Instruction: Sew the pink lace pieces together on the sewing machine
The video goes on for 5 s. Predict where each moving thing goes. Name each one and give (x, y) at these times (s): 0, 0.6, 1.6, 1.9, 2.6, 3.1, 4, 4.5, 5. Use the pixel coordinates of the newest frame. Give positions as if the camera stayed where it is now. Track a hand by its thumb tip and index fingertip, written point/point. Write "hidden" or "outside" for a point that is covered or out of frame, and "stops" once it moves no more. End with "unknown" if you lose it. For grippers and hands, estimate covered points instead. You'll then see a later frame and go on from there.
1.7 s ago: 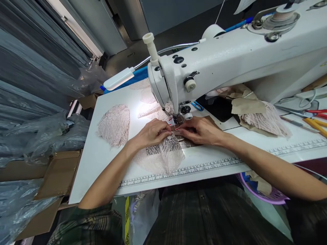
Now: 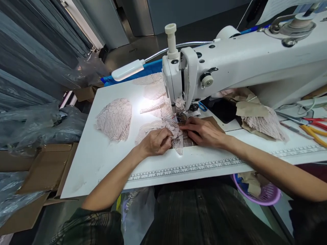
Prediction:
left hand: (169, 139)/(171, 139) (176, 152)/(176, 146) (176, 153)/(177, 149) (176, 155)/(177, 153) (175, 151)/(180, 148) (176, 151)/(179, 148) (177, 147)/(176, 126) (173, 152)/(173, 153) (176, 154)/(177, 155)
right hand: (188, 134)/(179, 131) (191, 141)/(184, 147) (192, 130)/(179, 130) (184, 135)/(175, 133) (192, 133)/(181, 134) (192, 154)/(180, 154) (188, 137)/(177, 134) stops

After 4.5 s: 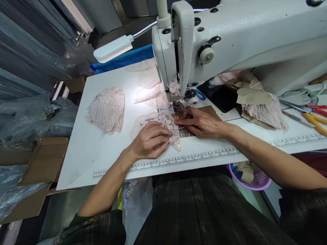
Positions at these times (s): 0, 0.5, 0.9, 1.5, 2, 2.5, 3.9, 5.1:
pink lace piece with mesh lining: (158, 128) (157, 129) (158, 128) (158, 129) (158, 131) (160, 132) (158, 129) (156, 122)
left hand: (168, 143)/(169, 144) (171, 145)/(172, 146) (171, 145)/(172, 145) (171, 144)/(171, 145) (172, 147)/(172, 144) (171, 132)/(172, 124) (172, 130)/(174, 119) (171, 125)/(173, 113)
right hand: (186, 126)/(174, 125) (185, 126)/(173, 124) (186, 127)/(174, 125) (183, 127)/(173, 124) (188, 133)/(174, 133) (187, 132)/(174, 132) (186, 130)/(173, 129) (183, 126)/(174, 123)

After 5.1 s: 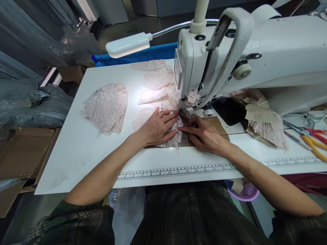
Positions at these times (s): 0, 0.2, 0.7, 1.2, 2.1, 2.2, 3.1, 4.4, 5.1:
left hand: (176, 132)/(179, 120) (176, 133)/(179, 120) (177, 133)/(179, 120) (178, 132)/(180, 120) (177, 129)/(179, 117) (177, 127)/(179, 116) (171, 122)/(171, 129) (179, 138)/(180, 137) (180, 141)/(182, 140)
right hand: (189, 135)/(178, 130) (189, 135)/(178, 131) (190, 135)/(178, 132) (189, 135)/(178, 131) (188, 131)/(179, 124) (187, 130)/(179, 123) (195, 128)/(192, 126) (192, 143)/(180, 140) (197, 125)/(186, 123)

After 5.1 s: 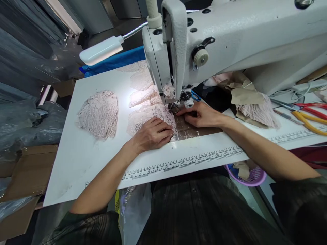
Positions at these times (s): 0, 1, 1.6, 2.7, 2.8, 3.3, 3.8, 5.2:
pink lace piece with mesh lining: (152, 120) (151, 120) (147, 116) (151, 114) (151, 114) (152, 115) (151, 115) (146, 114)
left hand: (172, 136)/(174, 135) (173, 134)/(171, 135) (169, 128)/(172, 126) (169, 126)/(170, 126) (167, 123)/(168, 123) (170, 125)/(170, 126) (170, 128)/(173, 127) (171, 131)/(172, 122)
right hand: (187, 118)/(177, 117) (183, 127)/(173, 125) (180, 122)/(172, 116) (184, 130)/(172, 127) (183, 130)/(172, 128) (183, 129)/(172, 128) (187, 120)/(177, 119) (181, 124)/(172, 120)

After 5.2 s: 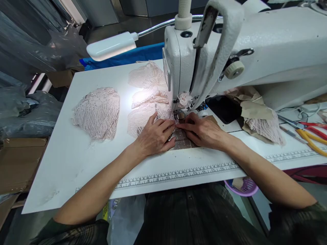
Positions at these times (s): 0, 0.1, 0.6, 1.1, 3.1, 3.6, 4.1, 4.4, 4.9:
pink lace piece with mesh lining: (150, 118) (150, 118) (150, 114) (149, 113) (146, 127) (145, 127) (150, 132) stops
left hand: (175, 138)/(177, 129) (175, 138)/(176, 129) (174, 137)/(175, 124) (174, 138)/(174, 120) (146, 112)/(150, 104) (146, 113)/(149, 104) (142, 123)/(143, 130) (142, 126)/(143, 134) (154, 120)/(158, 112)
right hand: (187, 132)/(176, 126) (186, 131)/(176, 125) (184, 129)/(177, 123) (190, 113)/(192, 121) unknown

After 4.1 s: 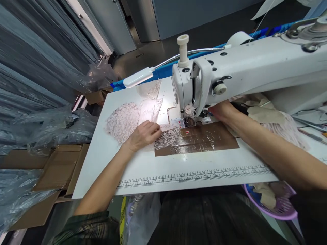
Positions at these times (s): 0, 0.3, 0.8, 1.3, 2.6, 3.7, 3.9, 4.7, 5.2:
pink lace piece with mesh lining: (163, 136) (163, 137) (164, 135) (162, 139) (164, 143) stops
blue thread snips: hidden (212, 110) (209, 110) (213, 119) (182, 128) (182, 126) (182, 124) (183, 126) (183, 127)
left hand: (158, 129)/(158, 134) (158, 131)/(158, 138) (167, 126)/(170, 119) (171, 128)/(173, 119) (177, 132)/(177, 119) (173, 132)/(174, 119) (173, 131)/(173, 119) (179, 130)/(177, 118) (179, 129)/(176, 118)

